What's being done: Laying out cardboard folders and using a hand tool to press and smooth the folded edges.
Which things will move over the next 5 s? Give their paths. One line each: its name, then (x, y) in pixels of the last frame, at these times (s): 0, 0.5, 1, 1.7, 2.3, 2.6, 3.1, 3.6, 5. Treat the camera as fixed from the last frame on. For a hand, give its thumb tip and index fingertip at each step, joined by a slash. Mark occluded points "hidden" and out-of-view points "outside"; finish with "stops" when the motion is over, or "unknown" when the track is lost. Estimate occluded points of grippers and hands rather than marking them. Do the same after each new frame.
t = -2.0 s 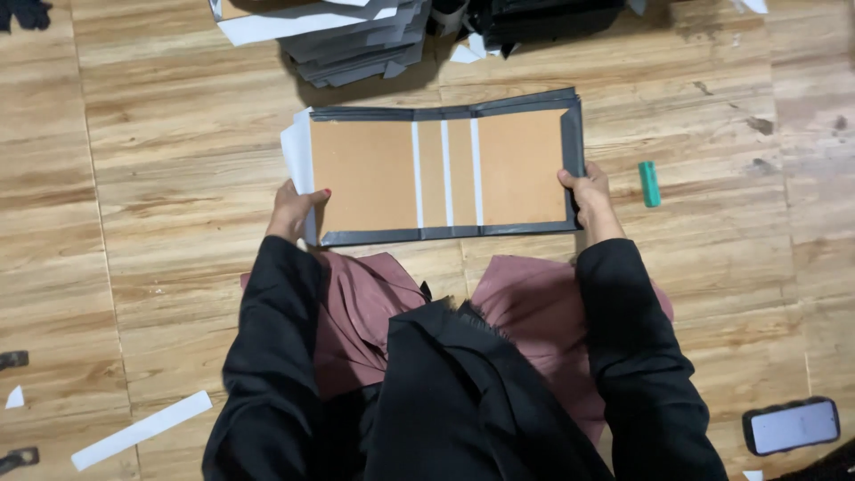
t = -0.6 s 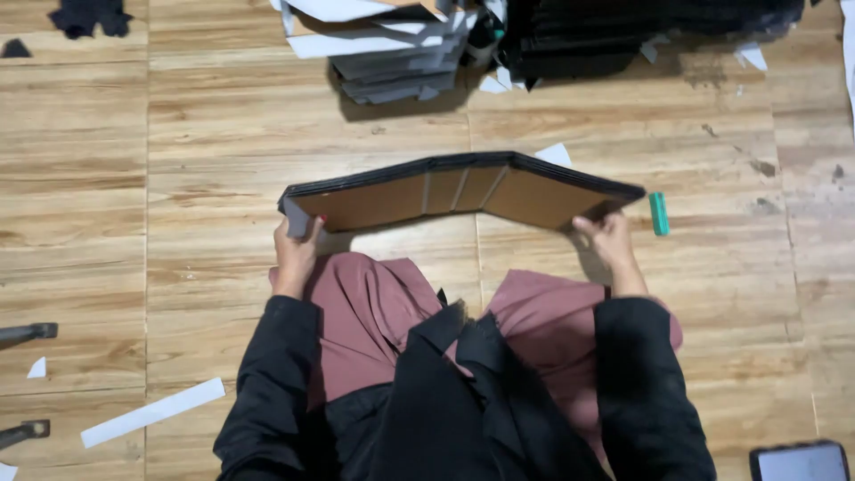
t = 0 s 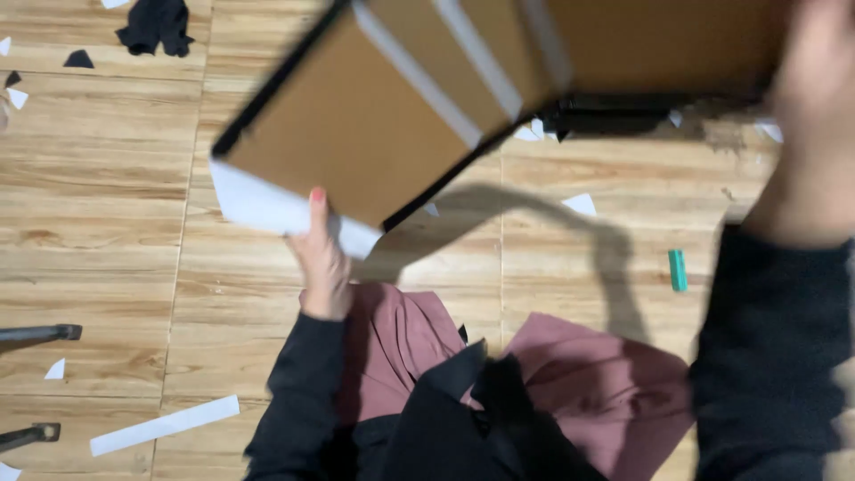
bundle of black-edged cardboard folders with one white flap: (488, 67) (426, 22) (437, 21) (423, 90) (326, 189) (227, 190) (304, 314) (354, 315) (447, 18)
left hand: (318, 192)/(311, 193) (423, 59)/(414, 71) (435, 32)/(421, 50) (407, 180)/(374, 191) (214, 305)/(200, 296) (100, 308)/(78, 315) (90, 337)/(124, 339) (241, 393)/(238, 403) (411, 15)/outside
right hand: (795, 63)/(849, 31) (549, 133)/(564, 99) (529, 270)/(534, 249) (531, 206)/(516, 203) (484, 169)/(497, 143) (389, 217)/(383, 185) (457, 237)/(451, 228) (475, 296)/(473, 286) unknown

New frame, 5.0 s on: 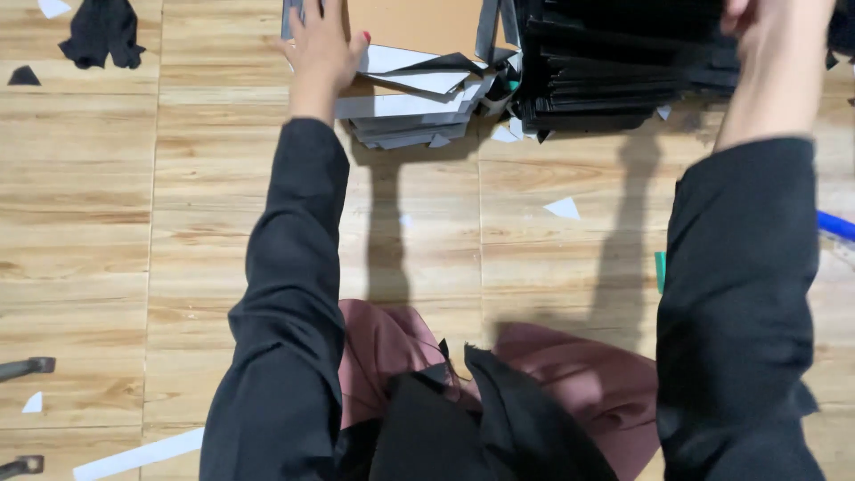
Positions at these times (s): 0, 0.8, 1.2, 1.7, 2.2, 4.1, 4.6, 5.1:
bundle of black-edged cardboard folders with one white flap: (401, 24) (387, 76) (387, 76) (387, 76) (387, 76) hidden hidden hidden
stack of cardboard folders with two white flaps: hidden hidden hidden hidden hidden (822, 193) (822, 193) (662, 237)
triangular white paper scrap: (564, 208) (652, 260) (519, 252) hidden hidden hidden hidden hidden
left hand: (361, 23)/outside (393, 284)/(386, 257) (414, 226)/(413, 216) (626, 276)/(615, 266) (497, 344)/(510, 309) (469, 346)/(473, 313) (464, 358)/(462, 350) (515, 353)/(525, 345)

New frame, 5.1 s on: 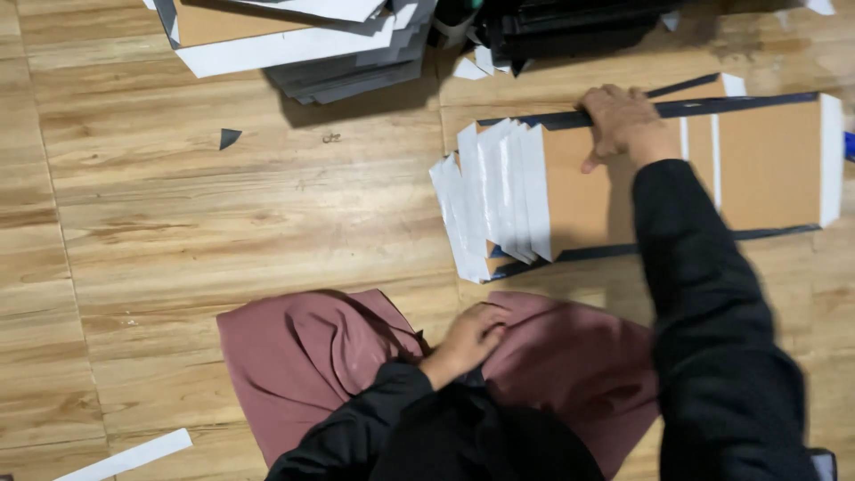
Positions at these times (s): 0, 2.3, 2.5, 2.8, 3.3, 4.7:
stack of cardboard folders with two white flaps: (668, 174) hidden (530, 250) (476, 232) (458, 185) (509, 209)
left hand: (500, 325)/(510, 315) (491, 362)/(620, 379) (349, 315)/(404, 271) (365, 281)/(361, 275) (399, 249)/(346, 231) (472, 248)/(502, 217)

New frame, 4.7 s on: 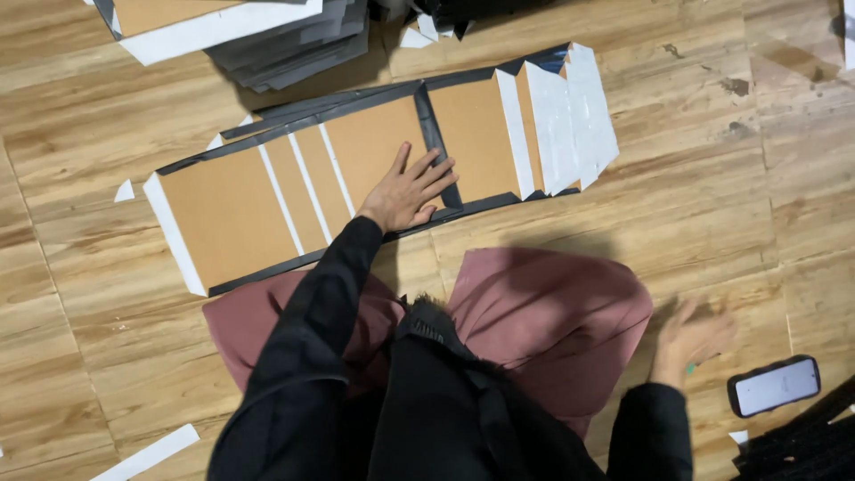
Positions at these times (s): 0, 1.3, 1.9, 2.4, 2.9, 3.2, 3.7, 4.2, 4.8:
green hand tool: (691, 366) (445, 201) (536, 188) (503, 173) (457, 223) (479, 202) (465, 178) (421, 137) (439, 198)
black-edged cardboard folder: (305, 194) (287, 199) (176, 212) (141, 208) (147, 218) (191, 227) stops
black-edged cardboard folder: (470, 140) (470, 140) (356, 174) (317, 179) (319, 165) (374, 163) (364, 156) stops
left hand: (436, 210)/(459, 175) (420, 198)/(428, 177) (337, 227)/(345, 204) (342, 255)/(359, 199) (361, 230)/(367, 193) (435, 212)/(447, 166) (429, 207)/(442, 165) (421, 188)/(427, 164) (417, 189)/(438, 157)
right hand: (690, 299)/(724, 308) (445, 209)/(451, 196) (529, 187)/(553, 164) (503, 175)/(516, 153) (435, 199)/(434, 203) (464, 171)/(460, 176) (464, 181)/(461, 177) (425, 144)/(426, 128) (443, 210)/(443, 194)

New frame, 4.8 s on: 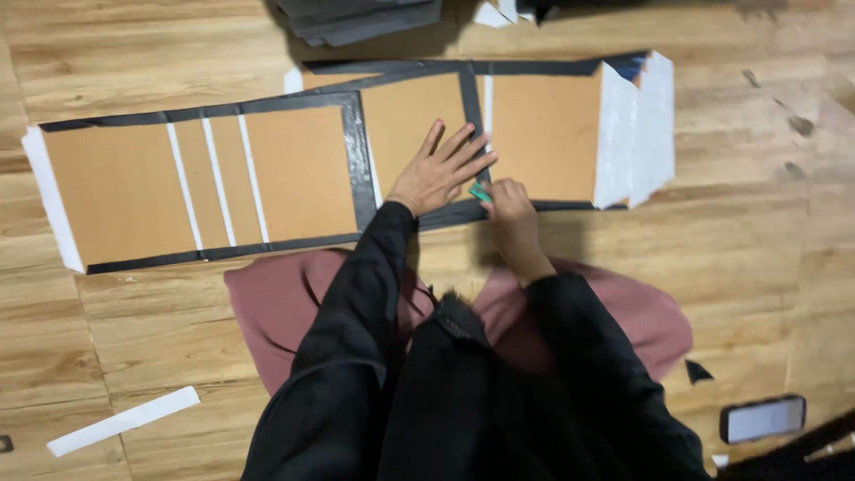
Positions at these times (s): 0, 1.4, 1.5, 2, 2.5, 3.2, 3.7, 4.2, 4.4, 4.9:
green hand tool: (480, 192) (584, 212) (631, 199) (533, 226) (576, 178) (583, 185) (483, 117) (492, 205) (494, 224) (558, 229)
black-edged cardboard folder: (214, 183) (129, 194) (97, 197) stops
black-edged cardboard folder: (412, 140) (328, 153) (303, 160) stops
black-edged cardboard folder: hidden (461, 141) (461, 142) (460, 150) (443, 144) (435, 139) (424, 157) (422, 156) (424, 161) (349, 170)
left hand: (461, 181)/(495, 153) (404, 187)/(406, 165) (427, 195)/(434, 154) (485, 228)/(465, 172) (466, 181)/(460, 149) (502, 196)/(535, 167) (489, 204)/(481, 193) (486, 181)/(511, 152) (492, 203)/(513, 179) (511, 218)/(523, 171)
right hand: (482, 206)/(485, 190) (620, 207)/(627, 202) (642, 199)/(667, 200) (527, 210)/(534, 208) (559, 174)/(569, 170) (584, 169)/(580, 158) (487, 122)/(487, 112) (494, 215)/(490, 201) (496, 229)/(497, 215) (572, 206)/(568, 205)

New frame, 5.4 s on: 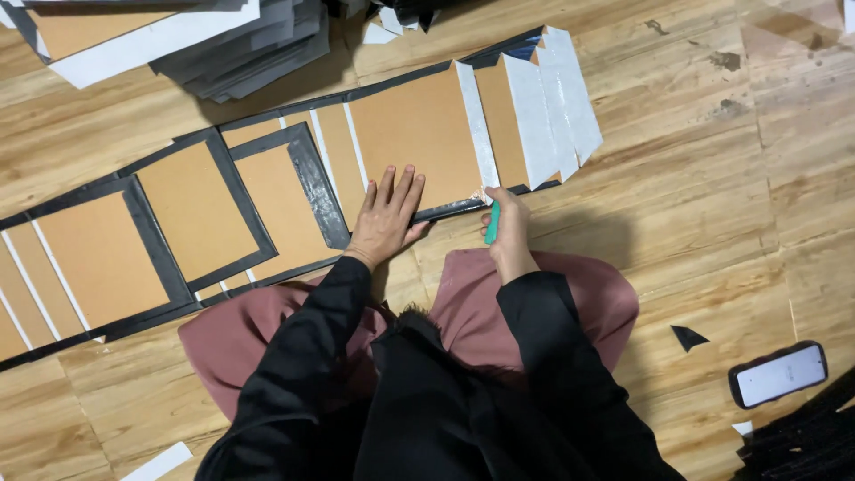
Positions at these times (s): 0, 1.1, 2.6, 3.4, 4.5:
green hand tool: (493, 220) (458, 141) (533, 210) (488, 202) (426, 152)
black-edged cardboard folder: (198, 211) (198, 211) (134, 239) (106, 238) (106, 238)
black-edged cardboard folder: (281, 207) (281, 207) (221, 219) (194, 223) (194, 223)
black-edged cardboard folder: (387, 154) (366, 146) (283, 170) (262, 182) (262, 182)
black-edged cardboard folder: hidden hidden (413, 154) (387, 142) (359, 157)
left hand: (429, 223)/(424, 178) (430, 191)/(443, 152) (361, 233)/(350, 181) (493, 163)/(504, 159) (425, 203)/(423, 165)
right hand: (485, 191)/(492, 192) (454, 144)/(461, 127) (522, 188)/(529, 196) (463, 197)/(478, 194) (424, 161)/(422, 147)

